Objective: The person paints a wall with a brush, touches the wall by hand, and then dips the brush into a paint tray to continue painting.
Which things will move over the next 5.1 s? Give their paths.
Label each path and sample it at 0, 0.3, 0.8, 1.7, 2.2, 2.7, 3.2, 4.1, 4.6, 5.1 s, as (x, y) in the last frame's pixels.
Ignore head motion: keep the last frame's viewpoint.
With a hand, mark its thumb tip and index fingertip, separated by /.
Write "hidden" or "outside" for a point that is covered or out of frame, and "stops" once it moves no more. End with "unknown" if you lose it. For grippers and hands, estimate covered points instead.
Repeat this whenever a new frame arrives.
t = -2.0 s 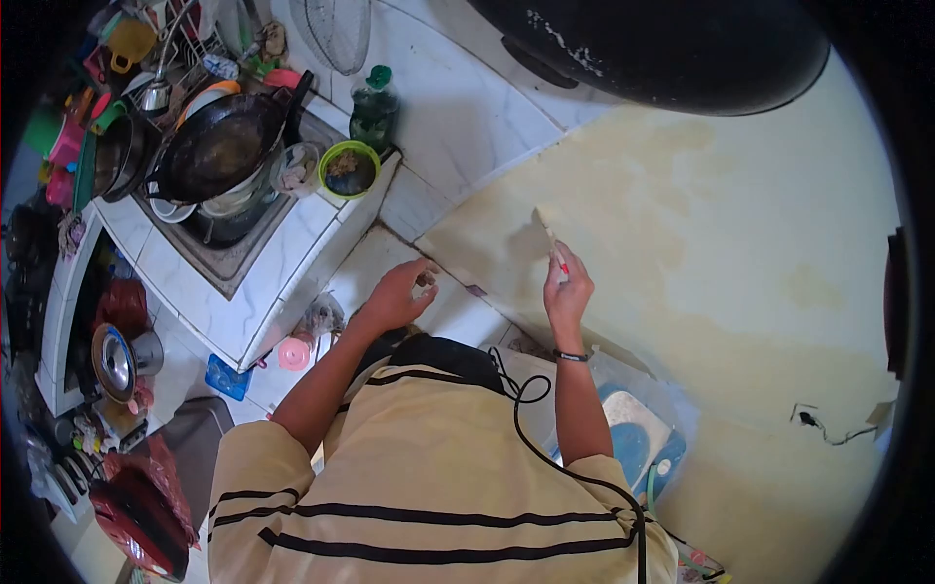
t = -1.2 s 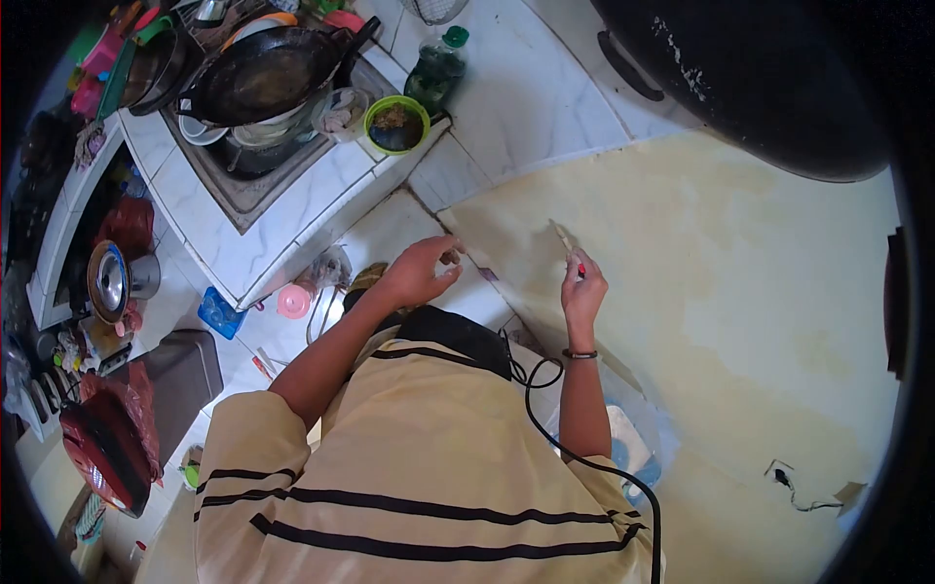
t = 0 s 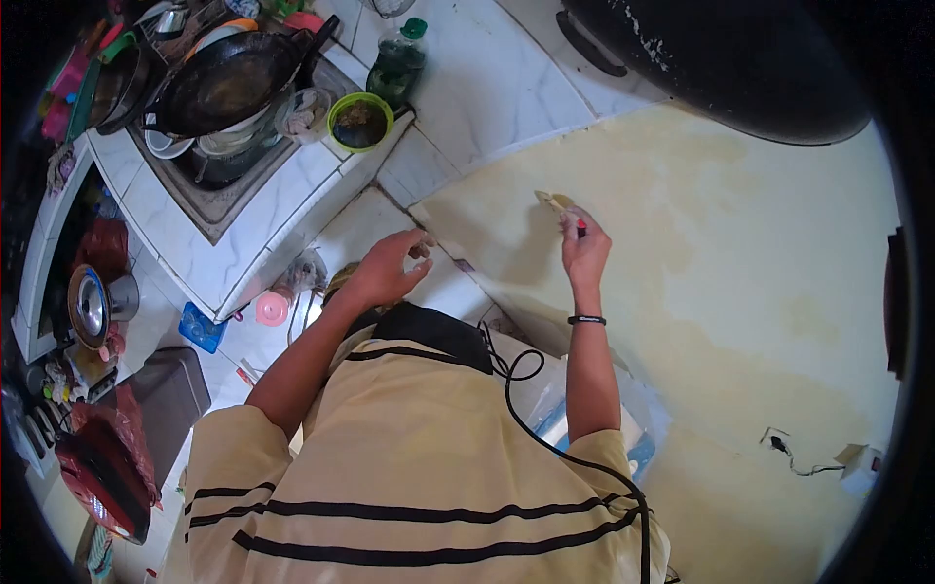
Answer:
paintbrush with red-tipped handle: (561, 209) (626, 209) (544, 202) (561, 197) (592, 174) (607, 186) (561, 201) (538, 199) (532, 182) (552, 195)
right hand: (569, 217)/(571, 208) (635, 218)/(634, 209) (553, 207)/(556, 199) (573, 206)/(574, 196) (590, 174)/(593, 165) (628, 201)/(632, 191) (576, 215)/(577, 204) (546, 207)/(550, 198) (535, 185)/(538, 177) (560, 201)/(564, 193)

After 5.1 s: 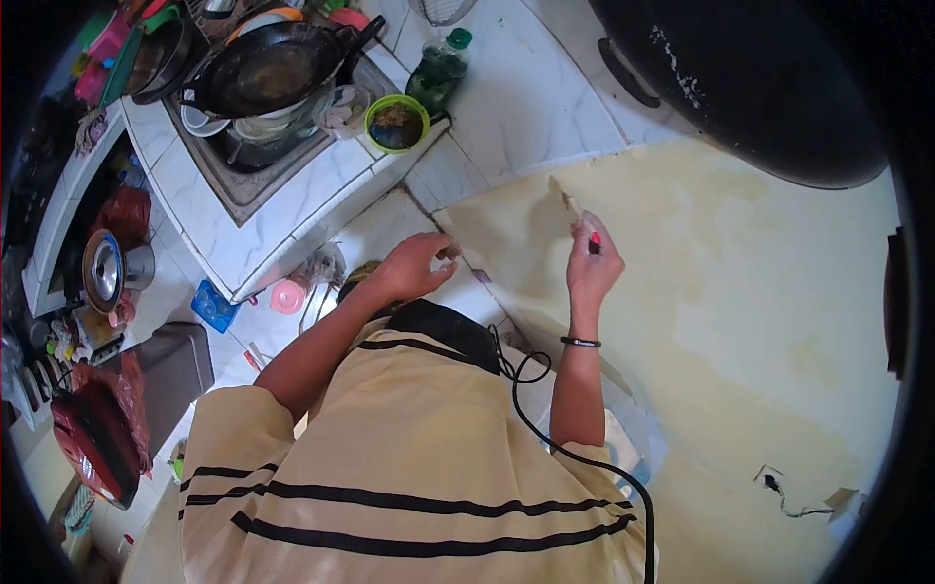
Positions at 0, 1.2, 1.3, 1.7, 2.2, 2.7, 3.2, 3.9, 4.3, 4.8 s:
paintbrush with red-tipped handle: (577, 216) (570, 209) (584, 211) (562, 232) (618, 215) (677, 243) (712, 242) (773, 286) (765, 273) (811, 352)
left hand: (453, 266)/(453, 255) (457, 280)/(460, 264) (461, 280)/(463, 266) (464, 288)/(464, 274) (471, 285)/(472, 272) (481, 285)/(484, 271) (491, 284)/(492, 270) (490, 283)/(493, 269) (480, 277)/(483, 264) (474, 276)/(476, 266)
right hand: (584, 222)/(589, 215) (567, 217)/(573, 207) (580, 219)/(589, 208) (557, 234)/(564, 226) (614, 221)/(620, 213) (665, 261)/(678, 256) (702, 258)/(715, 254) (761, 311)/(768, 307) (757, 303)/(761, 295) (797, 386)/(802, 377)

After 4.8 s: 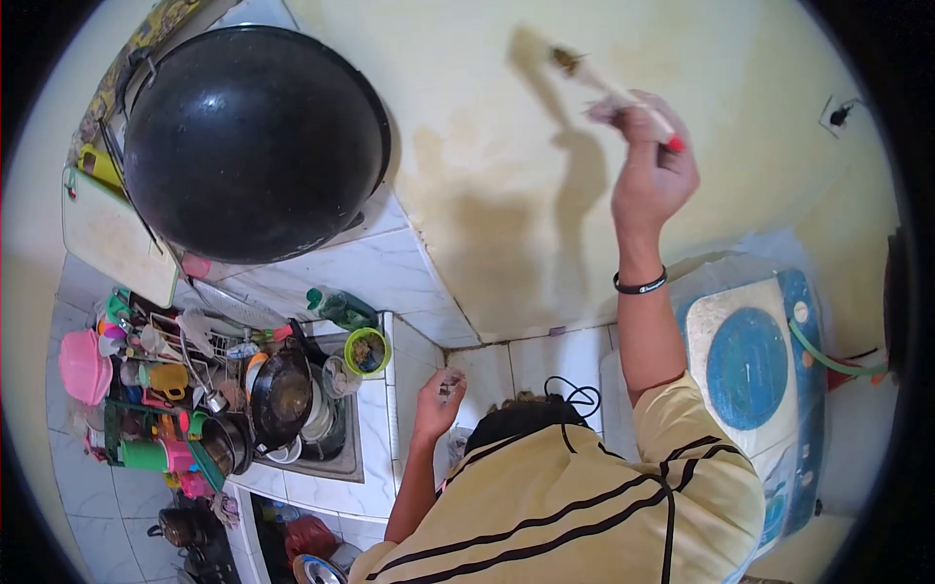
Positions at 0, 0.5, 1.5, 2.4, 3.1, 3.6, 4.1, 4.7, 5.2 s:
paintbrush with red-tipped handle: (592, 80) (713, 78) (637, 285) (597, 241) (591, 243) (594, 252) (587, 258) (600, 265) (602, 268)
left hand: (463, 384)/(460, 376) (466, 380)/(464, 375) (482, 330)/(470, 311) (436, 347)/(420, 333) (441, 350)/(425, 337) (446, 345)/(431, 333) (442, 345)/(432, 333) (449, 343)/(446, 335) (453, 342)/(450, 334)
right hand: (637, 109)/(633, 93) (739, 130)/(740, 113) (654, 292)/(649, 295) (623, 251)/(625, 249) (614, 250)/(617, 249) (617, 259)/(618, 261) (610, 262)/(611, 260) (624, 271)/(623, 272) (628, 276)/(623, 277)

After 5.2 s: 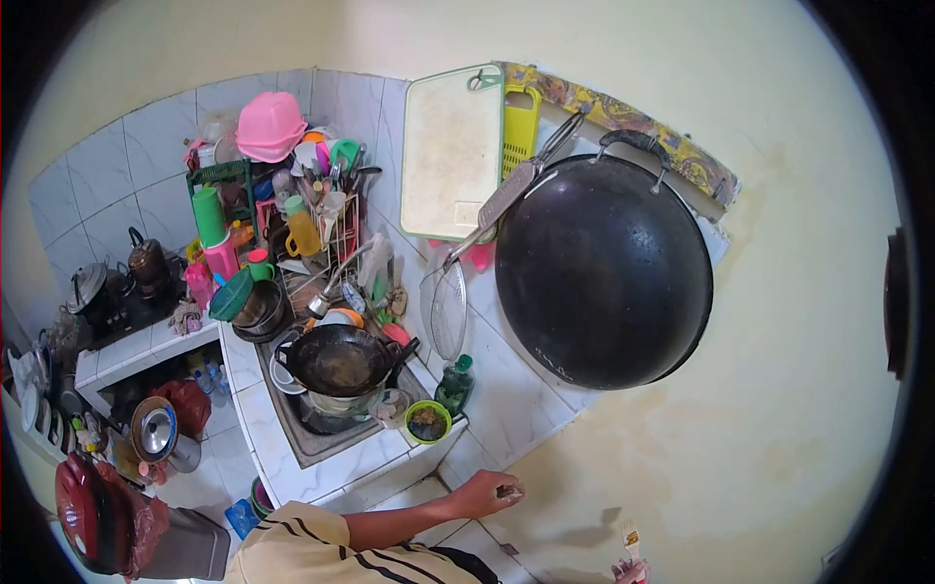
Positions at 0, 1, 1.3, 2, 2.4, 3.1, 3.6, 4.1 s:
left hand: (519, 499)/(521, 492) (517, 497)/(519, 488) (515, 500)/(520, 488) (520, 503)/(524, 492) (515, 507)/(517, 498) (517, 513)/(519, 506) (517, 514)/(522, 509) (521, 517)/(527, 511)

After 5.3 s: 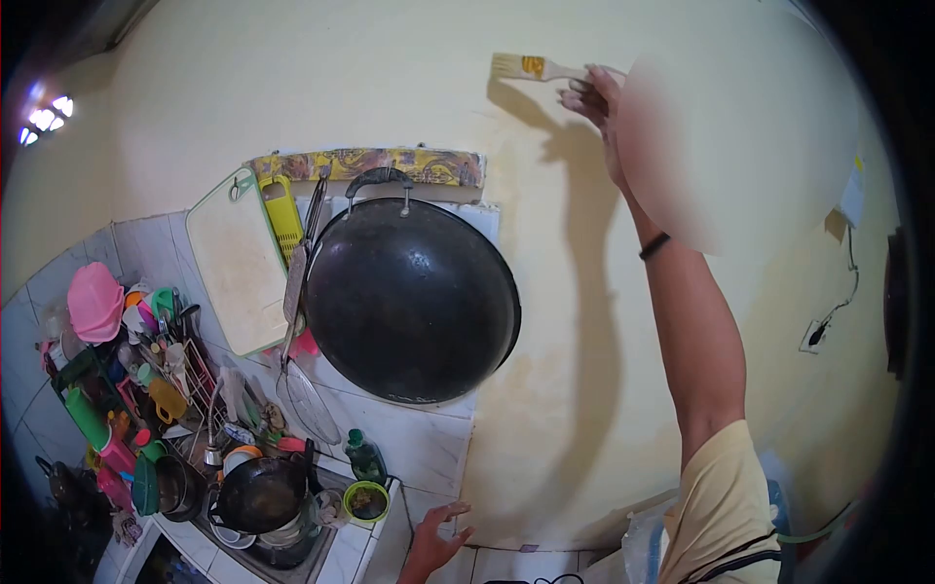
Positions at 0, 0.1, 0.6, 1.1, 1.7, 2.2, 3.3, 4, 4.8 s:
paintbrush with red-tipped handle: (552, 70) (537, 64) (672, 43) hidden hidden hidden hidden hidden hidden
left hand: (473, 529)/(465, 507) (472, 530)/(462, 508) (471, 534)/(466, 514) (534, 538)/(541, 519) (623, 581)/(641, 570) outside outside outside outside
right hand: (595, 68)/(586, 71) (577, 60)/(570, 64) (764, 113)/(746, 88) (882, 358)/(879, 329) unknown

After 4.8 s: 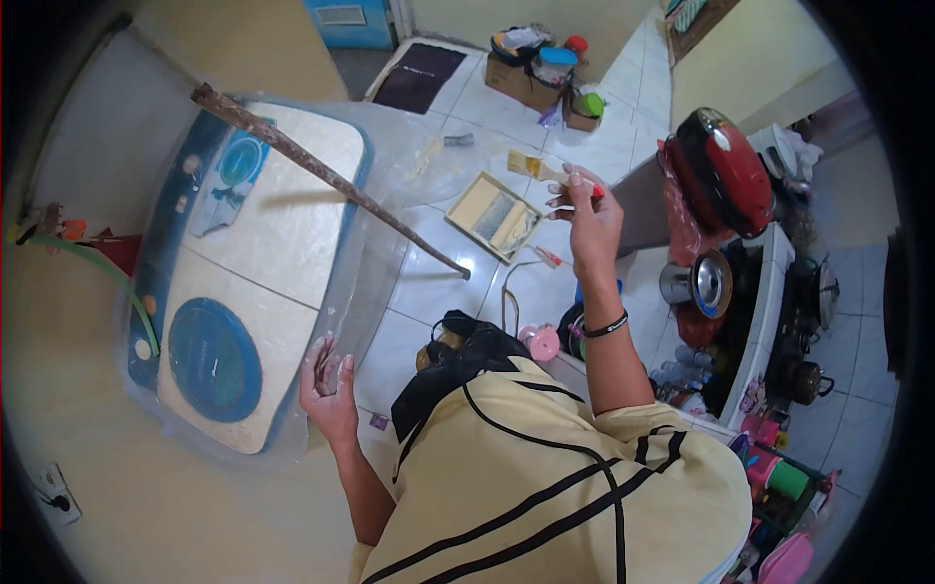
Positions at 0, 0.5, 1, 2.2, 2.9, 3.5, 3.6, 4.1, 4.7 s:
paintbrush with red-tipped handle: (549, 174) (574, 222) (562, 226) (547, 193) (581, 148) hidden hidden hidden hidden
left hand: (350, 363)/(313, 340) (361, 362)/(334, 337) (400, 331)/(385, 308) (480, 276)/(468, 267) (499, 150)/(488, 140) (506, 78)/(497, 69) (502, 63)/(493, 56) (468, 38)/(455, 40) (458, 22)/(447, 25)
right hand: (573, 174)/(563, 168) (596, 224)/(588, 217) (563, 249)/(563, 246) (546, 248)/(548, 250) (591, 262)/(586, 278) (597, 109)/(595, 117) (599, 100)/(598, 109) (543, 23)/(546, 26) (496, 8)/(491, 8)

